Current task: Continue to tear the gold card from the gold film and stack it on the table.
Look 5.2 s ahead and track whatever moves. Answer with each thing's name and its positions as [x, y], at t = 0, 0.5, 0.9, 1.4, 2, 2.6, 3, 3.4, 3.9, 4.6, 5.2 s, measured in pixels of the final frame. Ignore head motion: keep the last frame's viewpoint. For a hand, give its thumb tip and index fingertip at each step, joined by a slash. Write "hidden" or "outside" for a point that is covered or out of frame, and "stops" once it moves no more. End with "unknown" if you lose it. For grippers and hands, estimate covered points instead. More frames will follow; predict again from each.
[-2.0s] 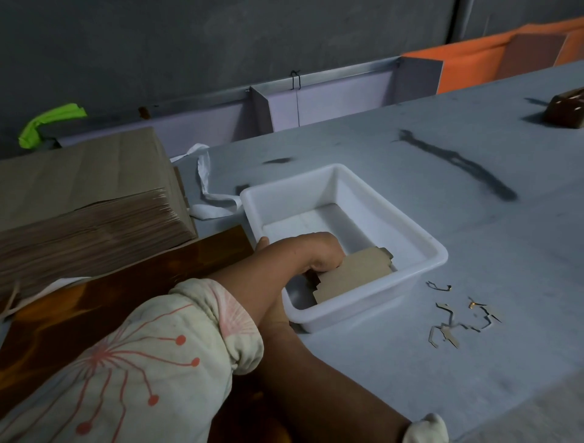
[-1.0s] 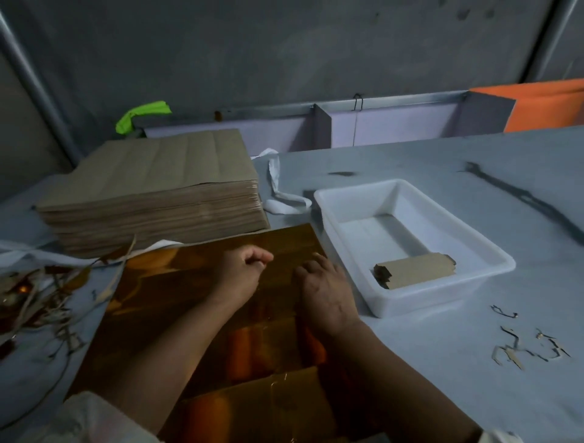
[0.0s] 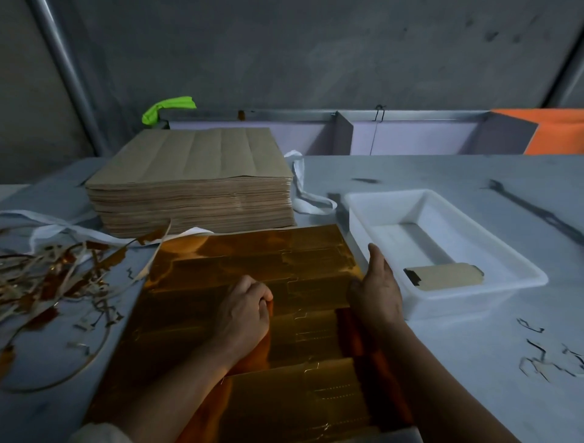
large die-cut gold sheet: [251, 320] [251, 320] [251, 320] [251, 320] [260, 312] [265, 311] [268, 309] [268, 315] [270, 313] [268, 312] [265, 306]
white plastic box: [438, 248] [443, 249] [444, 249] [453, 244] stops
left hand: [267, 293]/[275, 287] [268, 293]/[275, 288] [267, 293]/[275, 288] [229, 277]/[222, 265] [196, 274]/[163, 271] [210, 276]/[186, 270] [223, 275]/[196, 263] [374, 407]/[365, 331] outside/[381, 342] [389, 440]/[381, 340] [393, 431]/[380, 340]
right hand: [355, 276]/[371, 242] [353, 279]/[353, 259] [360, 282]/[377, 246] [369, 274]/[391, 243] [346, 277]/[360, 257] [360, 278]/[370, 262] [362, 281]/[369, 266] [375, 287]/[377, 270] [375, 287]/[375, 270] [377, 281]/[376, 268] [380, 280]/[371, 281]

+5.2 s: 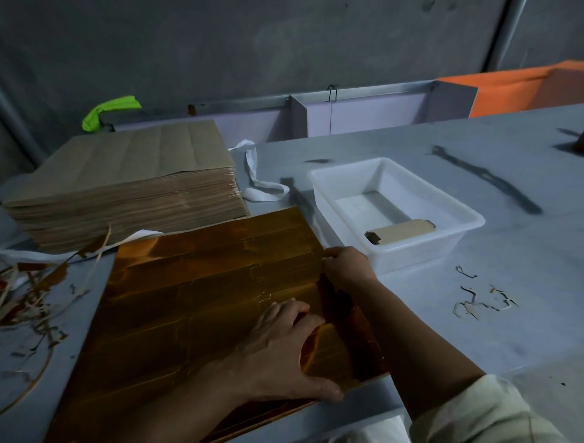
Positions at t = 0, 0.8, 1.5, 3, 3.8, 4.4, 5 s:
large die-cut gold sheet: [212, 300] [212, 303] [224, 297] [226, 301] [222, 297] [225, 301] [192, 251]
left hand: [337, 392]/[327, 312] [292, 294]/[291, 286] [323, 245]/[313, 216] [202, 223]/[214, 236] [173, 238]/[180, 251] [218, 251]/[217, 259] [142, 258]/[132, 278]
right hand: [328, 256]/[321, 258] [325, 247]/[314, 242] [322, 206]/[303, 232] [273, 236]/[268, 234] [287, 225]/[279, 225] [298, 230]/[296, 237] [293, 170]/[287, 167]

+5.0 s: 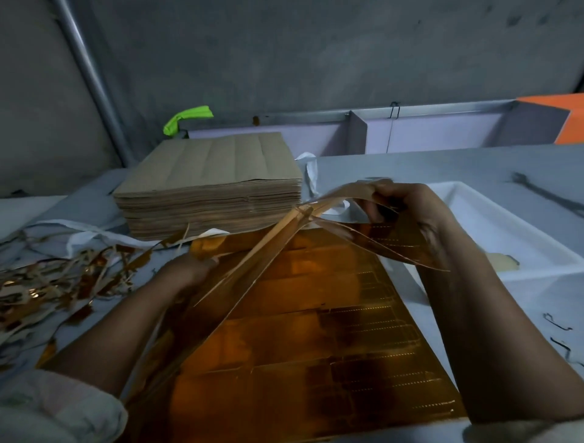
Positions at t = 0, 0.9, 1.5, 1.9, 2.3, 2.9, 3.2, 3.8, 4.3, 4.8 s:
large die-cut gold sheet: [265, 256] [298, 287] [318, 282] [322, 271] [289, 261] [279, 283] [281, 286] [274, 281] stops
left hand: [215, 255]/[204, 271] [228, 289]/[211, 290] [239, 244]/[239, 248] [222, 212]/[222, 215] [192, 205]/[190, 206] [192, 242]/[186, 244] [218, 253]/[191, 235] [322, 289]/[308, 268] [322, 286]/[309, 269] [322, 283]/[309, 270]
right hand: [374, 190]/[370, 186] [397, 214]/[393, 222] [414, 210]/[416, 216] [441, 199]/[436, 203] [391, 233]/[380, 219] [374, 274]/[373, 270] [371, 275]/[371, 272] [368, 277]/[369, 267] [374, 265]/[361, 275] [366, 260]/[354, 272]

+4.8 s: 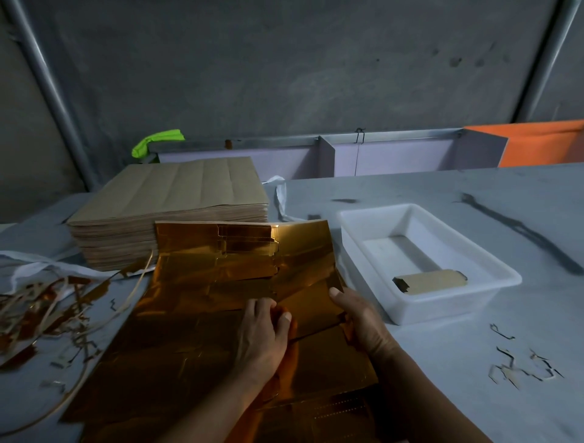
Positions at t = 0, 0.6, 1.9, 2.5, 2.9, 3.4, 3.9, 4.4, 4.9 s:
small gold card: hidden hidden [318, 363] [321, 355] [316, 356] [312, 355] [306, 356] [294, 344] [283, 329]
left hand: [287, 307]/[275, 294] [287, 307]/[276, 296] [265, 331]/[271, 308] [263, 329]/[271, 308] [265, 323]/[264, 310] [270, 322]/[269, 342] [262, 330]/[265, 343] [247, 316]/[253, 330] [233, 309]/[242, 323]
right hand: [326, 283]/[318, 294] [323, 292]/[316, 299] [332, 344]/[318, 326] [342, 341]/[334, 328] [330, 338]/[323, 322] [317, 331]/[320, 323] [338, 306]/[334, 320] [344, 306]/[335, 322] [345, 306]/[338, 319]

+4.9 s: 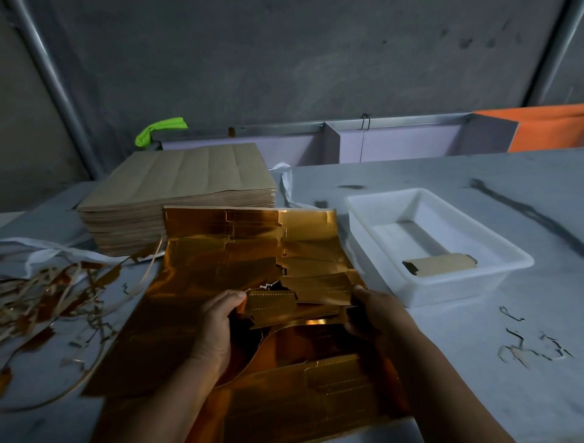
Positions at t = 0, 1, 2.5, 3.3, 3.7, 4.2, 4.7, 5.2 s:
small gold card: [294, 311] [305, 330] [316, 335] [319, 331] [324, 295] [331, 290] [308, 280] [294, 271]
left hand: [245, 291]/[254, 304] [263, 302]/[268, 316] [278, 316]/[275, 329] [283, 322]/[284, 331] [285, 330]/[289, 319] [280, 290]/[291, 296] [289, 276]/[285, 275] [276, 269]/[269, 263]
right hand: [354, 289]/[348, 301] [295, 296]/[296, 296] [297, 297]/[303, 305] [305, 287]/[305, 293] [333, 259]/[325, 261] [340, 251]/[333, 256] [352, 249]/[345, 258] [349, 265]/[349, 278]

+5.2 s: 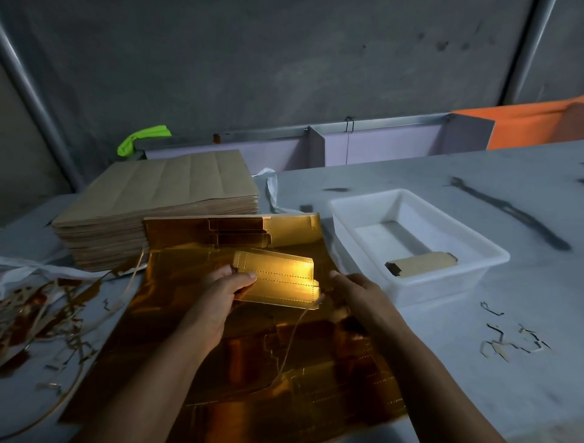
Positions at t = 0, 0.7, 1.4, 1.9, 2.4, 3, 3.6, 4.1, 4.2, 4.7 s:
small gold card: [276, 279] [247, 268] [252, 267] [262, 271] [264, 271] [257, 270] [285, 267] stops
left hand: [258, 277]/[251, 271] [222, 269]/[218, 267] [236, 282]/[235, 284] [255, 286]/[255, 285] [254, 285]/[253, 286] [250, 284]/[251, 284] [277, 271]/[279, 272] [276, 279]/[279, 282] [277, 279]/[279, 282] [277, 270]/[279, 276]
right hand: [331, 270]/[332, 282] [341, 303]/[335, 292] [322, 283]/[330, 298] [323, 297]/[326, 301] [330, 292]/[326, 297] [331, 296]/[326, 299] [322, 300]/[319, 304] stops

